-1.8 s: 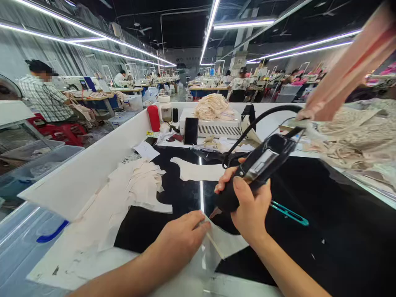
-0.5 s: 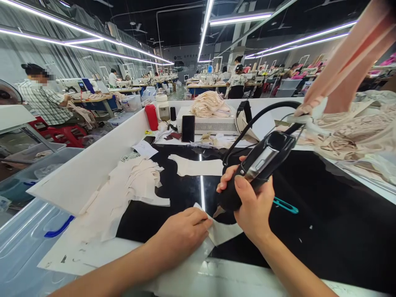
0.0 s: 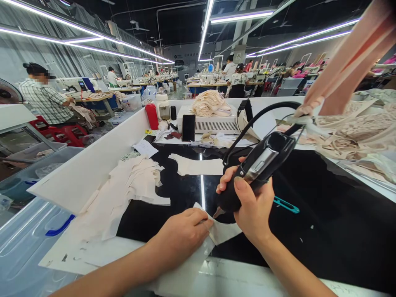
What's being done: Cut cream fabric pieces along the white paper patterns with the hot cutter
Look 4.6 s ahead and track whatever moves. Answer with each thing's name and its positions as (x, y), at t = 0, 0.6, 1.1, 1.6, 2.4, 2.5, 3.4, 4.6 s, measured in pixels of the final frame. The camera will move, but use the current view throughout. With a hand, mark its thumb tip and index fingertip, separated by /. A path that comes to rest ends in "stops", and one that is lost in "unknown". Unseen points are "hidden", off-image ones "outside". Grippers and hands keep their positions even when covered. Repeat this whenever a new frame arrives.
black handheld hot cutter: (258, 170) (290, 177) (306, 184) (294, 180) (279, 179) (278, 179) (265, 178) (310, 154)
cream fabric piece with paper pattern: (199, 243) (201, 244) (195, 228) (196, 229) (196, 229) (195, 229) (199, 231) (203, 177)
left hand: (209, 231)/(214, 227) (209, 229)/(216, 229) (220, 236)/(226, 235) (216, 241)/(227, 235) (217, 242)/(227, 237) (217, 242)/(227, 236) (220, 237)/(226, 232) (187, 157)/(191, 154)
right hand: (231, 176)/(241, 167) (258, 178)/(269, 165) (268, 190)/(277, 174) (259, 185)/(268, 170) (247, 181)/(258, 169) (246, 181)/(256, 169) (240, 180)/(249, 169) (207, 177)/(206, 179)

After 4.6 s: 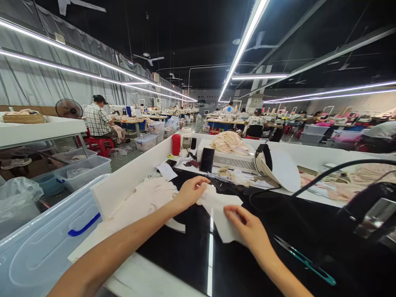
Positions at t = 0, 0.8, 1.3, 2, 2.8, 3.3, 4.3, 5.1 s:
cream fabric piece with paper pattern: (221, 210) (217, 202) (217, 200) (225, 204) (215, 200) stops
cream fabric piece with paper pattern: hidden hidden hidden (158, 205) (156, 207) (179, 245) (188, 262) (205, 245)
left hand: (205, 186)/(209, 185) (202, 200)/(205, 198) (162, 184)/(166, 188) (147, 195)/(146, 197) (156, 189)/(156, 192) (187, 217)/(183, 222) (200, 227)/(186, 237) (211, 280)/(214, 265)
right hand: (225, 212)/(222, 214) (230, 197)/(228, 192) (212, 198)/(210, 195) (199, 184)/(203, 192) (186, 199)/(189, 189) (188, 252)/(182, 248) (187, 296)/outside (237, 232)/(221, 223)

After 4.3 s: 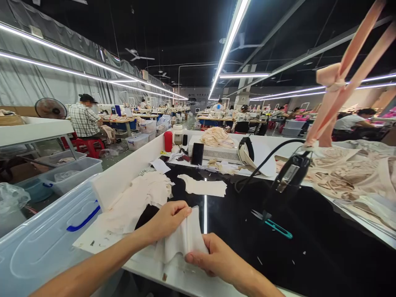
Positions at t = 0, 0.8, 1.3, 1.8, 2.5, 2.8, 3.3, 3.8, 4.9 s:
black handheld hot cutter: (286, 180) (286, 180) (286, 180) (286, 180) (281, 194) (273, 204) (268, 205) (274, 205) (272, 205)
cream fabric piece with paper pattern: (183, 237) (198, 227) stops
left hand: (192, 208)/(180, 217) (203, 251)/(205, 239) (203, 249)/(207, 240) (206, 249)/(211, 246) (216, 263)/(216, 257) (221, 266)/(216, 261) (221, 266)/(219, 260) (219, 257)/(219, 259) (217, 260)/(219, 262)
right hand: (182, 256)/(198, 260) (224, 213)/(211, 207) (234, 223)/(213, 214) unknown

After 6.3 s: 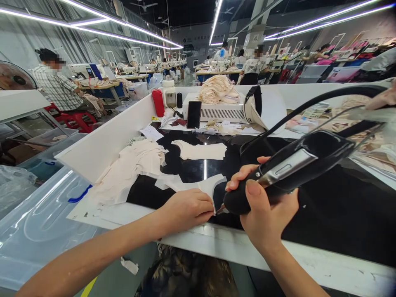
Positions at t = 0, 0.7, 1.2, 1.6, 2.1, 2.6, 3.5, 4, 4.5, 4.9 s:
black handheld hot cutter: (288, 171) (288, 171) (288, 170) (288, 172) (289, 170) (285, 167) (280, 168) (279, 169) (287, 174) (295, 152)
cream fabric piece with paper pattern: (194, 190) (194, 189) (194, 190) (194, 191) (194, 191) (194, 191) (193, 191) (193, 190) (193, 198) (193, 202)
left hand: (214, 212)/(212, 214) (213, 206)/(214, 211) (208, 211)/(216, 213) (211, 219)/(214, 211) (210, 219)/(213, 213) (211, 218)/(214, 212) (211, 218)/(214, 212) (207, 214)/(213, 207) (205, 230)/(210, 225) (215, 215)/(220, 212)
right hand: (243, 177)/(260, 163) (242, 179)/(261, 163) (244, 179)/(262, 164) (244, 176)/(262, 163) (243, 176)/(261, 163) (243, 172)/(261, 160) (240, 174)/(256, 160) (237, 174)/(257, 162) (248, 177)/(264, 163) (262, 151)/(276, 144)

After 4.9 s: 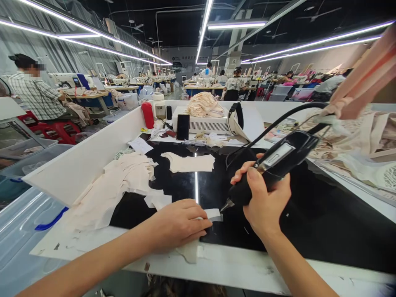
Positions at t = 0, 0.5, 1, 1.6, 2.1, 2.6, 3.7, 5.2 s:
black handheld hot cutter: (274, 167) (266, 165) (266, 163) (265, 164) (270, 167) (265, 165) (255, 164) (269, 170)
left hand: (206, 233)/(212, 228) (211, 225)/(216, 214) (208, 223)/(213, 214) (209, 223)/(214, 214) (209, 223)/(215, 213) (206, 222)/(212, 213) (204, 224)/(209, 217) (202, 223)/(208, 217)
right hand: (246, 165)/(258, 158) (237, 168)/(249, 165) (238, 166)/(249, 165) (239, 167)/(249, 165) (242, 170)/(253, 164) (237, 169)/(250, 165) (230, 167)/(241, 158) (241, 171)/(253, 162)

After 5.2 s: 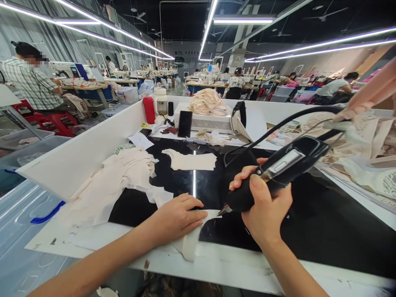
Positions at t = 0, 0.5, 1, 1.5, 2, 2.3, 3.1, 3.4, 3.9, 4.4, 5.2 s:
black handheld hot cutter: (277, 172) (276, 174) (285, 186) (291, 190) (293, 195) (283, 176) (253, 170) (257, 174) (261, 179) (252, 172) (239, 164)
left hand: (202, 222)/(208, 216) (199, 219)/(207, 212) (188, 222)/(200, 218) (186, 224)/(198, 221) (207, 251)/(207, 225) (209, 253)/(209, 224) (208, 253)/(210, 227) (201, 241)/(204, 223) (198, 256)/(202, 228) (201, 258)/(203, 229) (187, 227)/(195, 220)
right hand: (248, 172)/(260, 163) (244, 176)/(257, 166) (247, 185)/(266, 174) (247, 190)/(267, 180) (248, 195)/(269, 184) (246, 178)/(261, 168) (224, 172)/(236, 166) (225, 176)/(240, 169) (224, 182)/(242, 173) (220, 174)/(236, 166) (213, 167)/(227, 160)

